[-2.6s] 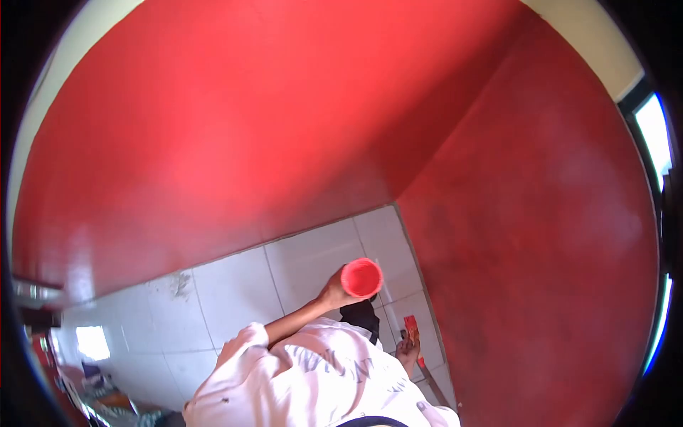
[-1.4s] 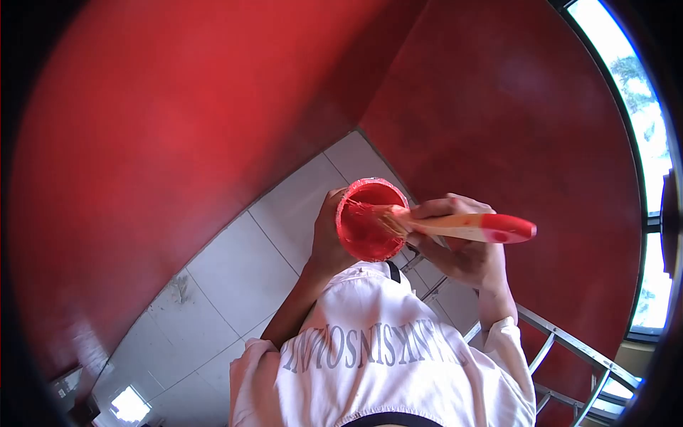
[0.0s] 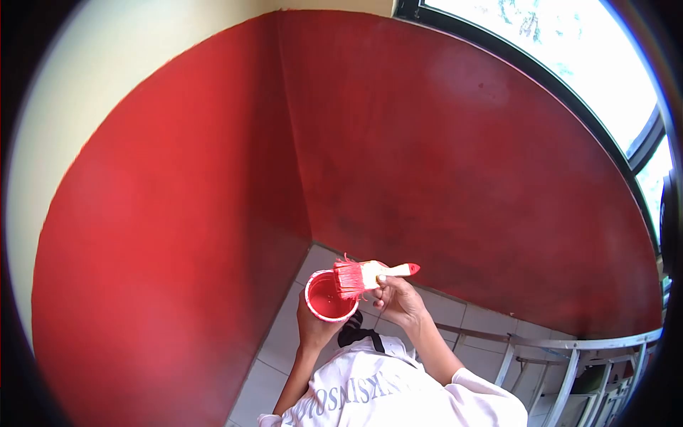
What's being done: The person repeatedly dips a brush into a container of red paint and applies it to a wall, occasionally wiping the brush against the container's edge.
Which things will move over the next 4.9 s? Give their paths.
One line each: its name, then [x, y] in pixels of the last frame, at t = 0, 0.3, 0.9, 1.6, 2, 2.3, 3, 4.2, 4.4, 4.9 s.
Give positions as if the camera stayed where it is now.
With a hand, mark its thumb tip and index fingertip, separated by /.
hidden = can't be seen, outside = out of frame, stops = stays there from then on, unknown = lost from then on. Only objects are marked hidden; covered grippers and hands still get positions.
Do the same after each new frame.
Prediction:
red paint cup: [331, 296] [327, 293] [331, 287] [324, 279] [328, 282] [330, 281] [322, 281] [309, 283] [311, 283] [326, 280]
wooden paintbrush with red tip: [374, 274] [372, 276] [414, 242] [388, 198] [384, 213] [380, 222] [355, 233] [313, 201] [348, 210] [385, 221]
left hand: [356, 307]/[327, 278] [352, 309]/[324, 276] [349, 307]/[326, 275] [345, 295]/[320, 269] [349, 296]/[322, 272] [352, 297]/[327, 270] [344, 295]/[318, 267] [329, 300]/[301, 268] [333, 298]/[304, 268] [346, 298]/[322, 269]
right hand: [381, 278]/[373, 268] [380, 280]/[371, 267] [401, 237]/[404, 233] [390, 200]/[374, 197] [386, 214]/[374, 213] [380, 215]/[369, 214] [354, 219]/[342, 221] [318, 205]/[300, 202] [339, 209]/[331, 205] [391, 223]/[377, 219]

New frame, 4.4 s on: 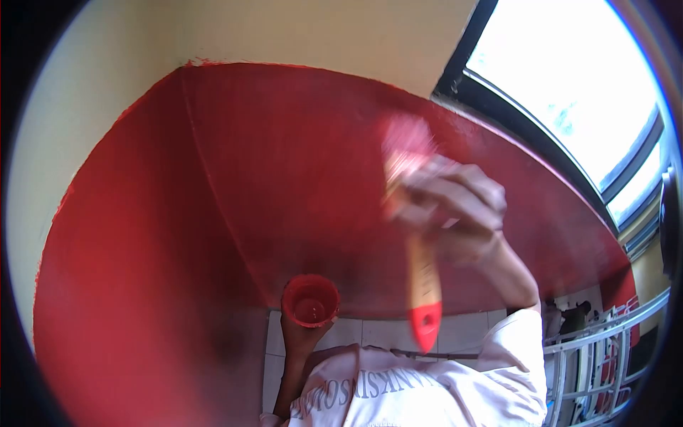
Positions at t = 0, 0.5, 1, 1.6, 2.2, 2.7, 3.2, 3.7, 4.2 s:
red paint cup: [311, 301] [329, 298] [336, 299] [348, 300] [350, 298] [358, 295] [370, 296] [380, 298] [386, 302]
wooden paintbrush with red tip: [415, 219] [422, 232] [495, 224] [488, 235] [472, 250] [530, 214] [531, 223] [486, 243] [506, 260]
left hand: [338, 319]/[302, 283] [352, 317]/[323, 284] [356, 319]/[333, 285] [371, 318]/[349, 286] [370, 316]/[347, 282] [378, 315]/[357, 284] [389, 318]/[369, 281] [400, 322]/[380, 286] [409, 323]/[387, 288]
right hand: [399, 216]/[396, 211] [426, 234]/[416, 229] [480, 219]/[481, 212] [477, 234]/[479, 228] [467, 241]/[466, 233] [517, 204]/[523, 192] [520, 222]/[524, 209] [483, 242]/[481, 236] [498, 257]/[501, 251]

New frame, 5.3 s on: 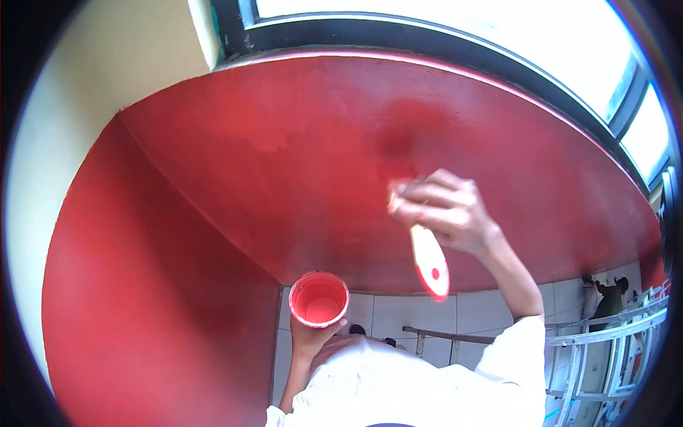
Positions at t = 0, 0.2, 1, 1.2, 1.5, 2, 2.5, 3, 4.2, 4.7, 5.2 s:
red paint cup: [319, 299] [314, 295] [259, 292] [256, 291] [255, 290] [248, 294] [241, 294] [242, 294] [254, 302] [262, 296] [279, 295]
wooden paintbrush with red tip: [414, 222] [390, 175] [308, 178] [282, 186] [277, 214] [235, 200] [210, 146] [219, 176] [273, 169] [308, 223] [330, 223]
left hand: [349, 320]/[320, 286] [340, 319]/[313, 282] [280, 311]/[256, 278] [278, 310]/[254, 278] [278, 307]/[252, 276] [269, 309]/[245, 282] [262, 308]/[236, 283] [261, 308]/[234, 283] [274, 318]/[252, 289] [284, 313]/[263, 285] [303, 312]/[280, 284]
right hand: [411, 213]/[395, 210] [392, 180]/[377, 172] [312, 172]/[290, 166] [278, 181]/[257, 169] [287, 207]/[267, 203] [234, 191]/[212, 186] [206, 140]/[189, 135] [228, 172]/[211, 174] [276, 166]/[261, 156] [319, 224]/[306, 216] [327, 215]/[315, 212]

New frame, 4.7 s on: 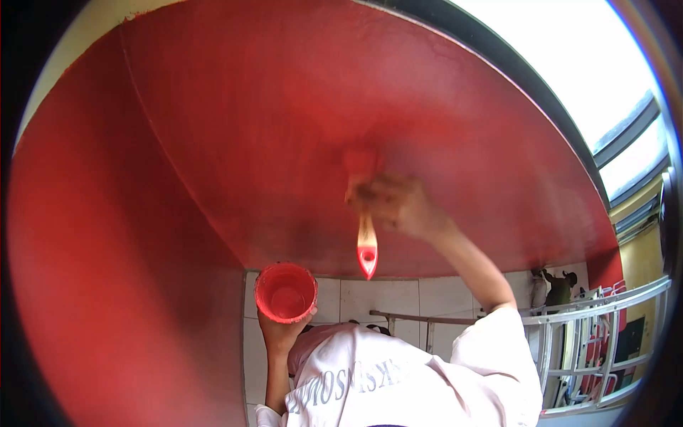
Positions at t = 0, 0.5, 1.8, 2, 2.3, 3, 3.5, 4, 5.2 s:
red paint cup: [286, 292] [308, 289] [354, 283] [356, 284] [359, 285] [402, 377] [404, 387] [392, 391] [398, 391]
wooden paintbrush with red tip: [364, 208] [418, 212] [524, 197] [501, 185] [576, 188] [414, 290] [424, 299] [435, 315] [444, 324]
left hand: [317, 310]/[283, 279] [338, 306]/[307, 276] [378, 301]/[352, 270] [382, 303]/[357, 271] [384, 304]/[359, 275] [427, 369]/[387, 369] [429, 381]/[395, 377] [419, 395]/[384, 382] [422, 397]/[392, 381]
right hand: [375, 210]/[364, 200] [410, 203]/[406, 200] [513, 196]/[517, 187] [496, 185]/[499, 179] [566, 175]/[577, 171] [414, 297]/[409, 292] [422, 306]/[417, 303] [439, 315]/[429, 305] [454, 324]/[441, 314]

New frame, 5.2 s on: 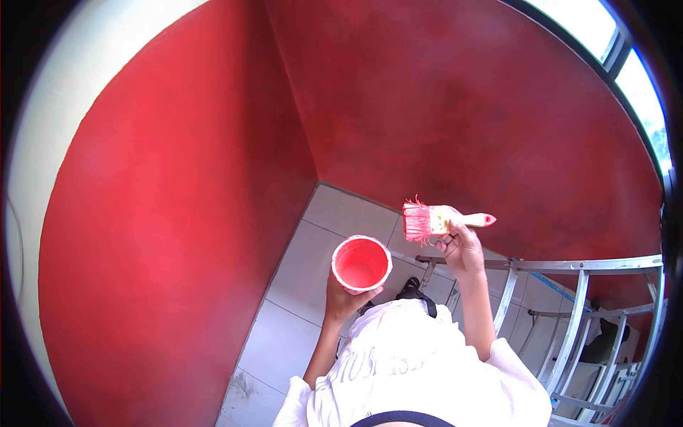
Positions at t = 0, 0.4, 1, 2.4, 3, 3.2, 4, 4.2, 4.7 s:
red paint cup: [361, 264] [365, 257] [361, 265] [373, 212] [370, 208] [371, 208] [365, 211] [396, 194] [467, 141]
wooden paintbrush with red tip: [444, 220] [434, 219] [368, 258] [406, 184] [407, 179] [409, 178] [412, 188] [445, 180] [516, 141]
left hand: [383, 287]/[361, 251] [390, 276]/[352, 237] [389, 282]/[349, 242] [398, 230]/[355, 195] [396, 230]/[357, 190] [397, 230]/[359, 187] [389, 234]/[365, 191] [415, 226]/[397, 178] [487, 173]/[465, 130]
right hand: [454, 221]/[445, 209] [431, 229]/[431, 200] [360, 271]/[351, 259] [408, 181]/[402, 172] [412, 175]/[403, 168] [413, 173]/[405, 168] [424, 190]/[414, 179] [458, 183]/[448, 172] [526, 143]/[515, 134]

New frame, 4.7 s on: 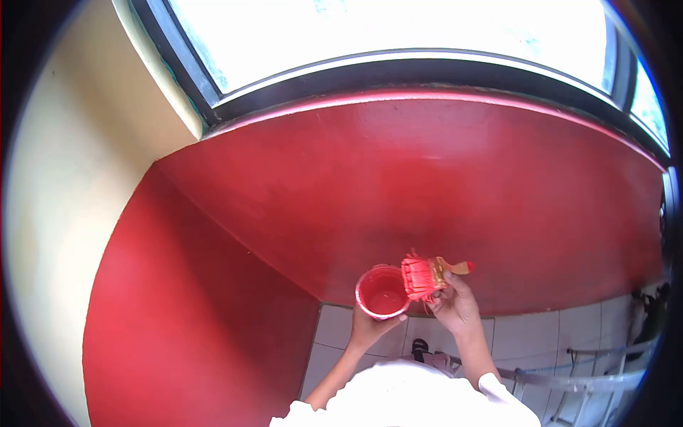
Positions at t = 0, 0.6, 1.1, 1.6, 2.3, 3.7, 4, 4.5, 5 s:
red paint cup: [383, 291] [418, 280] [423, 272] [372, 270] [332, 279] [318, 282] [314, 282] [311, 285] [309, 286]
wooden paintbrush with red tip: [437, 273] [468, 261] [479, 256] [433, 226] [355, 192] [293, 184] [276, 192] [290, 213] [247, 193]
left hand: [407, 316]/[381, 280] [439, 305]/[413, 268] [442, 297]/[421, 263] [391, 295]/[373, 261] [345, 300]/[335, 273] [332, 302]/[318, 274] [327, 303]/[316, 274] [324, 304]/[313, 276] [321, 305]/[310, 277]
right hand: [446, 273]/[437, 262] [479, 260]/[470, 253] [487, 260]/[478, 246] [419, 233]/[427, 220] [358, 197]/[334, 186] [303, 179]/[271, 174] [285, 188]/[255, 189] [300, 209]/[273, 205] [254, 189]/[232, 189]

